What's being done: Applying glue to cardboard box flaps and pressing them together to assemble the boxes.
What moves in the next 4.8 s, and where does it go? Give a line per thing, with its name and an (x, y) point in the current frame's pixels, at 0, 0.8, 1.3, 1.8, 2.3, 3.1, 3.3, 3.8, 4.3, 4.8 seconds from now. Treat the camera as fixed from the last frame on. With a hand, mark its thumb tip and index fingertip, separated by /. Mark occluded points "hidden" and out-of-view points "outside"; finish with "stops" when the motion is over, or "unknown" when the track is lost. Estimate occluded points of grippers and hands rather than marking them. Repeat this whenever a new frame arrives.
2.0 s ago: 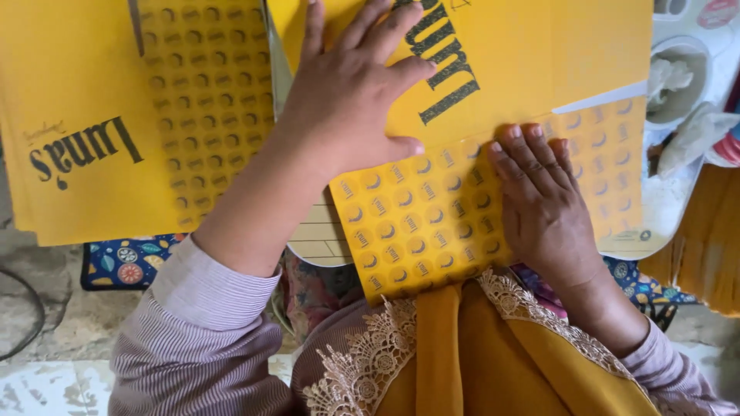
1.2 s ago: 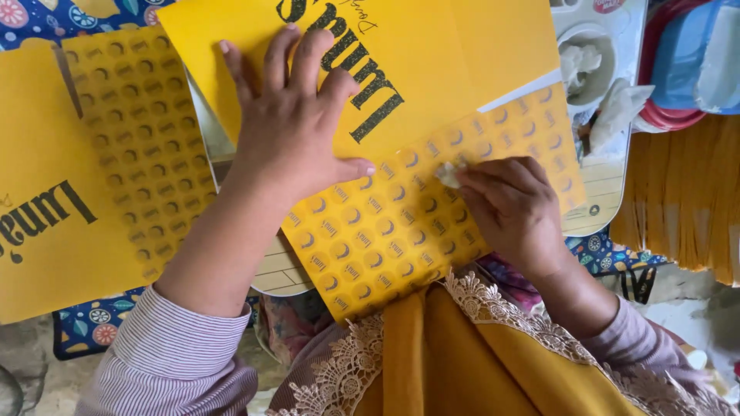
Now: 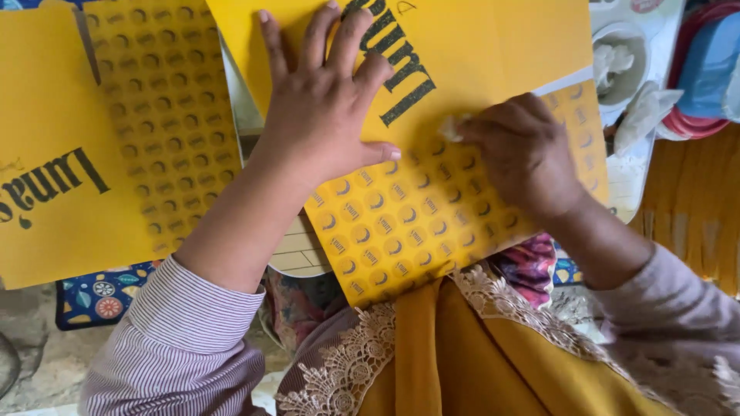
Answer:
yellow Luna's cardboard box blank: (428, 102) (434, 113) (430, 108) (438, 114) (431, 110) (443, 111) (441, 109) (432, 107) (440, 107) (436, 121)
small crumpled white tissue: (452, 128) (335, 191) (342, 179) (502, 124) (376, 170) (474, 131) (515, 115) (313, 186) (466, 126) (558, 128)
left hand: (389, 148)/(373, 76) (351, 102)/(387, 75) (354, 106)/(382, 76) (356, 102)/(389, 75) (359, 96)/(392, 75) (371, 99)/(401, 73) (370, 100)/(400, 76) (357, 100)/(393, 72) (369, 98)/(398, 74) (308, 151)/(283, 118)
right hand: (475, 134)/(463, 133) (360, 203)/(338, 190) (360, 188)/(348, 173) (521, 129)/(506, 126) (396, 178)/(377, 167) (486, 140)/(477, 129) (532, 127)/(526, 126) (339, 210)/(321, 192) (483, 144)/(465, 119) (567, 143)/(569, 135)

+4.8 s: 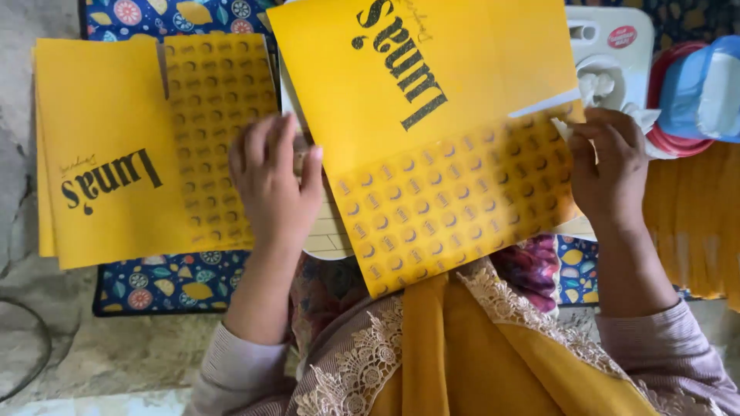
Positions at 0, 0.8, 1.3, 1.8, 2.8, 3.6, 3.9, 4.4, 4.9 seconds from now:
yellow Luna's cardboard box blank: (437, 116) (484, 125) (461, 117) (454, 106) (423, 109) (413, 114) (412, 116) (417, 109) (420, 115)
small crumpled white tissue: (562, 128) (537, 172) (530, 168) (516, 159) (346, 264) (339, 280) stops
left hand: (320, 143)/(298, 111) (374, 228)/(342, 185) (348, 196)/(323, 161) (336, 171)/(295, 138) (317, 170)/(321, 151) (319, 171)/(325, 178) (322, 178)/(298, 151) (322, 178)/(289, 137) (324, 182)/(297, 138)
right hand: (572, 143)/(573, 135) (547, 182)/(550, 175) (544, 183)/(545, 175) (535, 171)/(532, 162) (370, 268)/(354, 253) (352, 282)/(327, 226) (352, 283)/(327, 226) (352, 280)/(326, 224) (351, 271)/(326, 221)

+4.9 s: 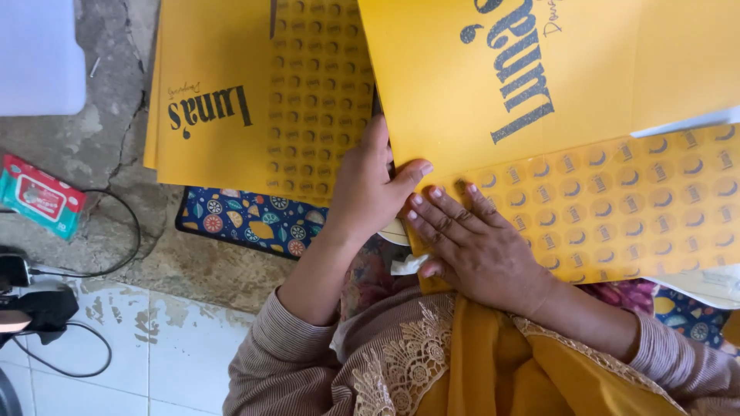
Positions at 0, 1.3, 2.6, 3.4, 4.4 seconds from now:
yellow Luna's cardboard box blank: (555, 120) (554, 111) (551, 120) (544, 119) (540, 123)
small crumpled white tissue: (407, 265) (409, 262) (410, 249) (445, 220) (501, 190)
left hand: (420, 168)/(404, 117) (418, 158)/(403, 115) (418, 159)/(399, 111) (415, 155)/(363, 86) (425, 178)/(379, 99)
right hand: (419, 263)/(409, 207) (412, 274)/(408, 207) (411, 257)/(409, 207) (461, 230)/(457, 194) (515, 201)/(516, 176)

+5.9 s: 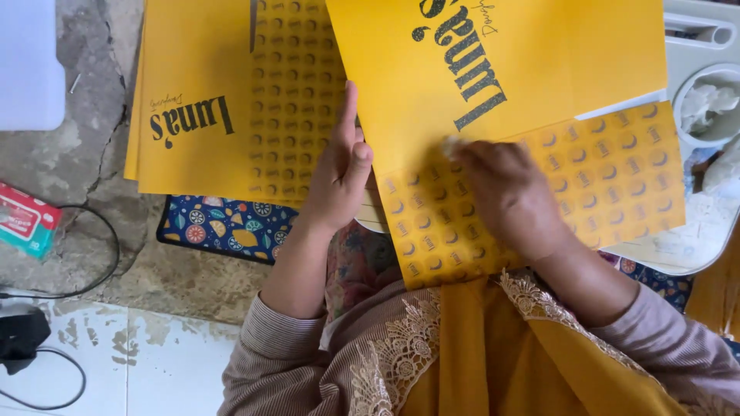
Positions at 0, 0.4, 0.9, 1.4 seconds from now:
yellow Luna's cardboard box blank: (503, 106) (504, 102) (430, 108) (205, 135)
small crumpled white tissue: (452, 147) (491, 160) (533, 175) (496, 173)
left hand: (363, 144)/(349, 82) (356, 153)/(355, 73) (334, 180)/(271, 130) (217, 225)/(191, 210)
right hand: (467, 167)/(454, 150) (387, 205)/(366, 192) (547, 186)/(547, 175) (512, 178)/(508, 171)

